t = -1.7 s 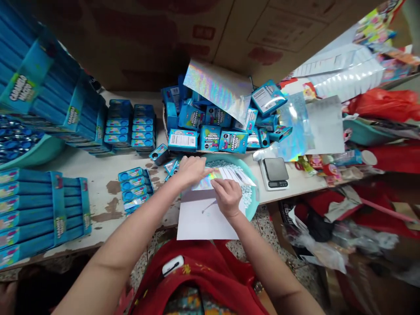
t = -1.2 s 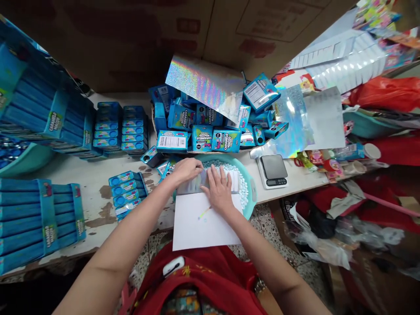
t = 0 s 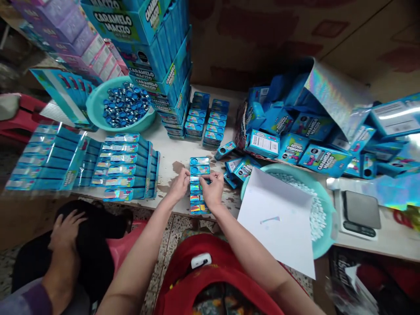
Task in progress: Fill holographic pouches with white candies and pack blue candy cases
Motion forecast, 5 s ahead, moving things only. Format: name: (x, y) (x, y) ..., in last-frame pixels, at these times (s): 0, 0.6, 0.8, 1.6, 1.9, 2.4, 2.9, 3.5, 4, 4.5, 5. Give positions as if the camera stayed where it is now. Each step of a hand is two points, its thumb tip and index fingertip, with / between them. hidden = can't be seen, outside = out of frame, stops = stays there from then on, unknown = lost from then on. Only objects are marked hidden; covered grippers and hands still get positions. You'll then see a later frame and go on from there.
holographic sticker sheet with white back: (277, 219) (277, 219) (285, 220) (283, 220) (280, 220) (280, 220) (280, 220) (288, 218) (284, 217) (284, 216) (285, 226)
short stack of blue candy cases: (199, 185) (199, 185) (199, 185) (199, 185) (199, 185) (199, 185) (200, 184) (205, 177) stops
left hand: (188, 177)/(189, 176) (210, 172)/(207, 173) (279, 174)/(272, 169) (278, 176)/(275, 179) (301, 191)/(301, 184) (189, 172)/(190, 170) (187, 173)/(188, 172) (276, 175)/(274, 175) (275, 174)/(274, 176) (273, 175)/(273, 176) (264, 186)/(262, 187)
right hand: (203, 177)/(205, 176) (279, 183)/(285, 175) (290, 196)/(283, 192) (301, 205)/(298, 200) (323, 208)/(324, 210) (203, 170)/(203, 171) (221, 172)/(227, 164) (275, 199)/(279, 188) (279, 192)/(281, 182) (284, 193)/(282, 190) (276, 188)/(275, 189)

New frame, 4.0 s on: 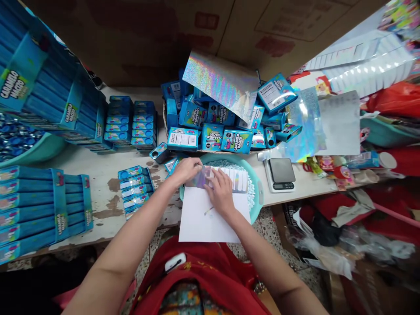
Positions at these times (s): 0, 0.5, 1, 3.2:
holographic sticker sheet with white back: (214, 205) (213, 205) (208, 216) (208, 216)
left hand: (201, 168)/(203, 169) (200, 168)/(203, 169) (171, 189)/(176, 189) outside
right hand: (207, 184)/(208, 174) (208, 184)/(207, 181) (179, 189)/(182, 189) (29, 217)/(69, 196)

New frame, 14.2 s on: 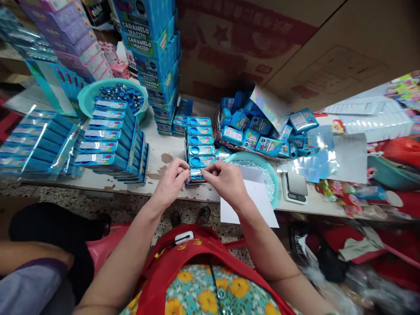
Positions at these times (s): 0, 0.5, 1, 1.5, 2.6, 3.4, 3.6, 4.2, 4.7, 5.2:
holographic sticker sheet with white back: (249, 199) (249, 199) (258, 196) (256, 199) (247, 195) (251, 196) (256, 197) (253, 204) (246, 203) (246, 203)
left hand: (190, 172)/(190, 171) (197, 200)/(189, 184) (234, 173)/(227, 169) (231, 170)/(230, 173) (188, 160)/(190, 155) (222, 195)/(217, 186) (240, 174)/(228, 169) (231, 173)/(231, 178) (263, 176)/(259, 174) (218, 187)/(217, 197)
right hand: (207, 172)/(210, 172) (224, 169)/(226, 159) (249, 180)/(243, 179) (234, 184)/(234, 174) (203, 157)/(204, 160) (246, 171)/(241, 169) (252, 179)/(245, 176) (234, 178)/(231, 171) (273, 173)/(274, 171) (225, 179)/(228, 175)

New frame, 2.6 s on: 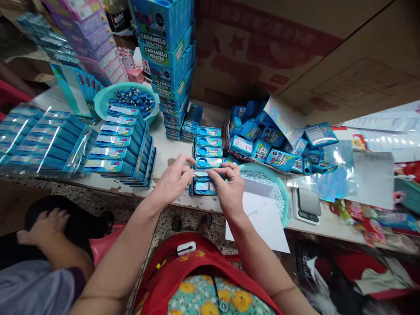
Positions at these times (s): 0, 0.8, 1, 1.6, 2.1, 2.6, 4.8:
holographic sticker sheet with white back: (257, 217) (259, 211) (264, 213) (260, 219) (252, 216) (252, 216) (302, 233)
left hand: (195, 171)/(197, 165) (228, 208)/(223, 197) (248, 187)/(235, 179) (238, 184)/(238, 189) (275, 195)/(270, 190) (226, 207)/(224, 217) (278, 251)/(287, 250)
right hand: (211, 169)/(212, 171) (254, 183)/(249, 180) (261, 193)/(253, 188) (241, 190)/(238, 182) (287, 193)/(288, 190) (234, 198)/(237, 192) (283, 242)/(278, 240)

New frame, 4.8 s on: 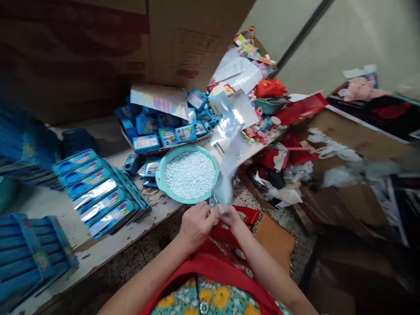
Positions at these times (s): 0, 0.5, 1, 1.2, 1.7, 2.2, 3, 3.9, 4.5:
holographic sticker sheet with white back: (224, 179) (236, 199) (251, 224) (247, 207) (242, 208) (241, 222) (190, 186) (187, 183) (187, 184)
left hand: (208, 213)/(213, 205) (234, 202)/(228, 182) (231, 193)/(220, 174) (230, 197)/(228, 187) (221, 199)/(220, 193) (223, 204)/(223, 209) (194, 156)/(190, 156) (198, 153)/(197, 158) (197, 153)/(196, 158)

